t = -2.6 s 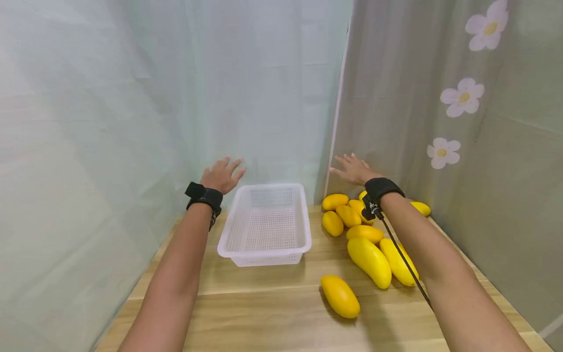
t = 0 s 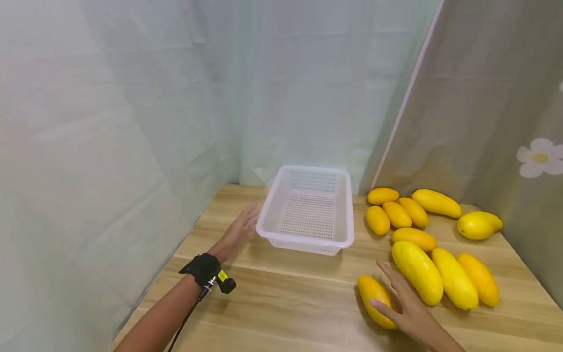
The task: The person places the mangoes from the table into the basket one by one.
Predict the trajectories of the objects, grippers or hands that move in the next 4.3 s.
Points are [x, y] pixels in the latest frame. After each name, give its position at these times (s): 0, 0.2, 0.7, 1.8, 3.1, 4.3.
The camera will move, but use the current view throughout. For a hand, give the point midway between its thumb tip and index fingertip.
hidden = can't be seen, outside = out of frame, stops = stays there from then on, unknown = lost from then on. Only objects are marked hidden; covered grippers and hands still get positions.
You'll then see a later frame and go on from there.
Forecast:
small orange-yellow mango: [376, 301] [376, 301] [377, 296] [380, 289] [378, 231] [328, 210]
left hand: [244, 209] [251, 215] stops
right hand: [369, 282] [358, 289] [363, 291] [367, 285] [368, 229] [318, 211]

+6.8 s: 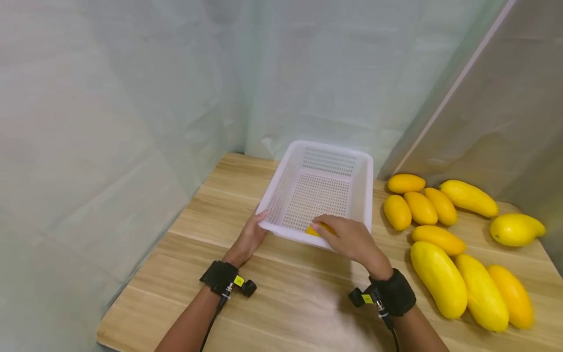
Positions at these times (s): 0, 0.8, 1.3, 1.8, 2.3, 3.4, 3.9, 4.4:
right hand: [305, 225] [305, 224] [305, 223] [306, 223] [308, 219] [326, 213] [342, 209] [365, 211]

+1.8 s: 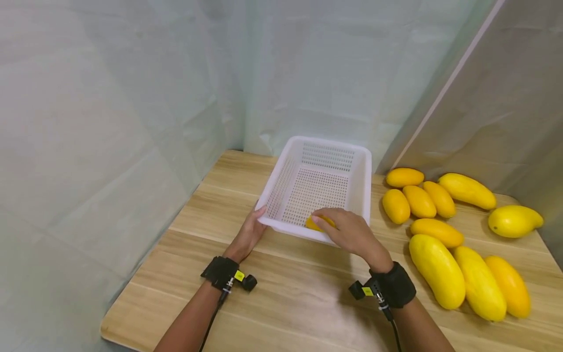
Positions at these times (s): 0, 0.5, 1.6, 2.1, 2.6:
right hand: [305, 218] [307, 214] [325, 208] [341, 203] [364, 205]

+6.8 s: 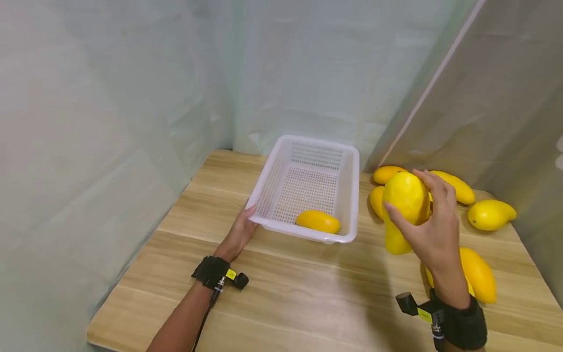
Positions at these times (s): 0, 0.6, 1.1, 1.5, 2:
large long yellow mango: [405, 210] [393, 198] [378, 188] [362, 181] [336, 183]
right hand: [394, 194] [384, 180] [366, 175] [351, 169] [324, 177]

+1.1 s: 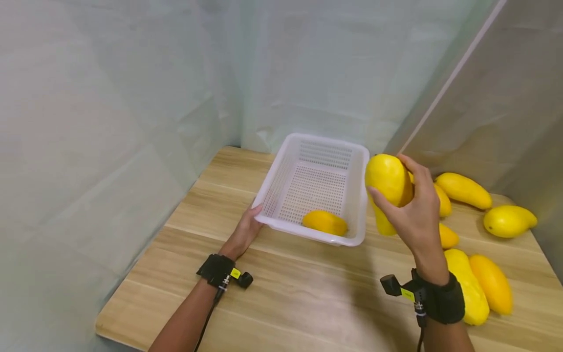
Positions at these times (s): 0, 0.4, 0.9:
large long yellow mango: [388, 191] [371, 183] [344, 184]
right hand: [376, 176] [360, 170] [331, 178]

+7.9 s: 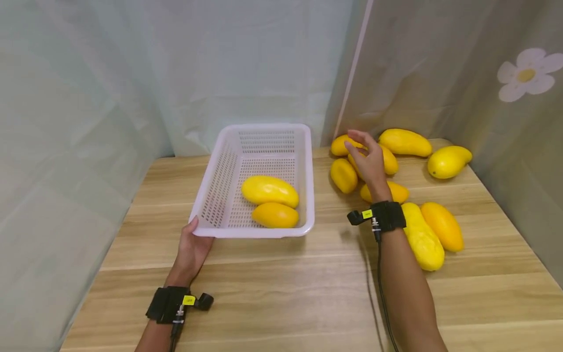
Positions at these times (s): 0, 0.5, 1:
right hand: [340, 138] [347, 141] [349, 145]

